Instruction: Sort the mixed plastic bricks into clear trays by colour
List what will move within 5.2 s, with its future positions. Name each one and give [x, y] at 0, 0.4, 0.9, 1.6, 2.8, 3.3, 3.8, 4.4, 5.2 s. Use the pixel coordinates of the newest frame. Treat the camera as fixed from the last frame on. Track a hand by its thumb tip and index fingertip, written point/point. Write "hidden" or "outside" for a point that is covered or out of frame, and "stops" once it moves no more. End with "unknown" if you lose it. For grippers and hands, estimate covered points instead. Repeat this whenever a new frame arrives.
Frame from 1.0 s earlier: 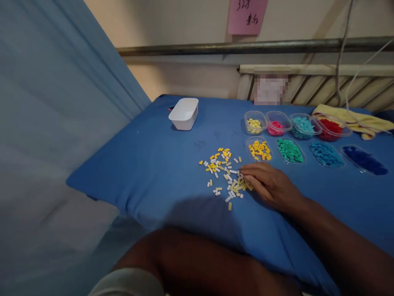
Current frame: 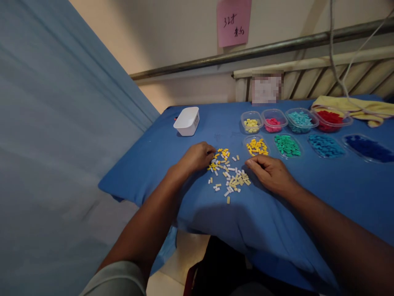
left hand: [211, 155]/[216, 155] [213, 155]/[217, 157] [213, 157]/[219, 159] [213, 158]/[220, 158] [213, 157]/[220, 157] [210, 159]/[218, 155] [209, 158]/[214, 156] [213, 158]/[218, 158] [237, 145]/[241, 143]

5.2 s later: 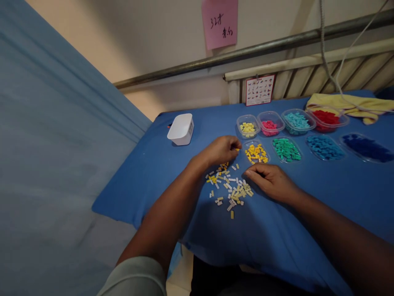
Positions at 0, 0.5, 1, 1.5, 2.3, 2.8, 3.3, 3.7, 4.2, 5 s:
small yellow brick: hidden hidden hidden [217, 163] [231, 172] [240, 174] [242, 172] [242, 173] [248, 142] hidden
left hand: [237, 153]/[241, 151] [218, 160]/[225, 162] [213, 162]/[221, 157] [214, 165]/[219, 164] [230, 176]/[233, 171] [244, 180]/[238, 171] [242, 175]/[240, 171] [241, 174]/[243, 170] [244, 143]/[247, 140] [219, 162]/[224, 160]
right hand: [247, 172]/[247, 181] [247, 173]/[248, 181] [246, 172]/[247, 180] [247, 172]/[247, 180] [245, 175]/[240, 172] [245, 178]/[240, 179] [245, 175]/[244, 175] stops

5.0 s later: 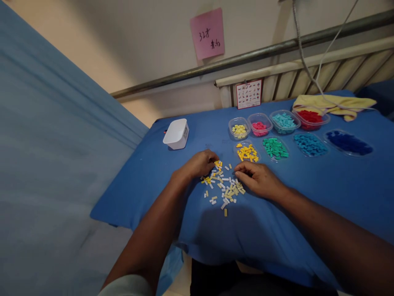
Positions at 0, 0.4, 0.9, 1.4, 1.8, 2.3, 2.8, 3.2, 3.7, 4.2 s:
small yellow brick: hidden hidden hidden hidden hidden hidden [212, 160] [212, 161] [240, 146] hidden
left hand: [213, 164]/[219, 162] [214, 165]/[219, 163] [211, 166]/[216, 164] [238, 145]/[241, 143] [217, 167]/[225, 164] [212, 165]/[218, 165] [208, 163]/[215, 160] [211, 161]/[214, 162] [239, 147]/[241, 147] [215, 166]/[223, 167]

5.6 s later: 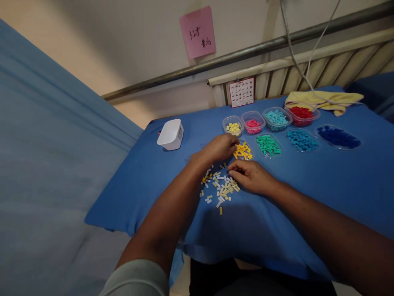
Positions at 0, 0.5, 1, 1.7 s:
left hand: [234, 147]/[239, 145] [201, 170]/[207, 169] [205, 172]/[211, 172] [219, 162]/[222, 164]

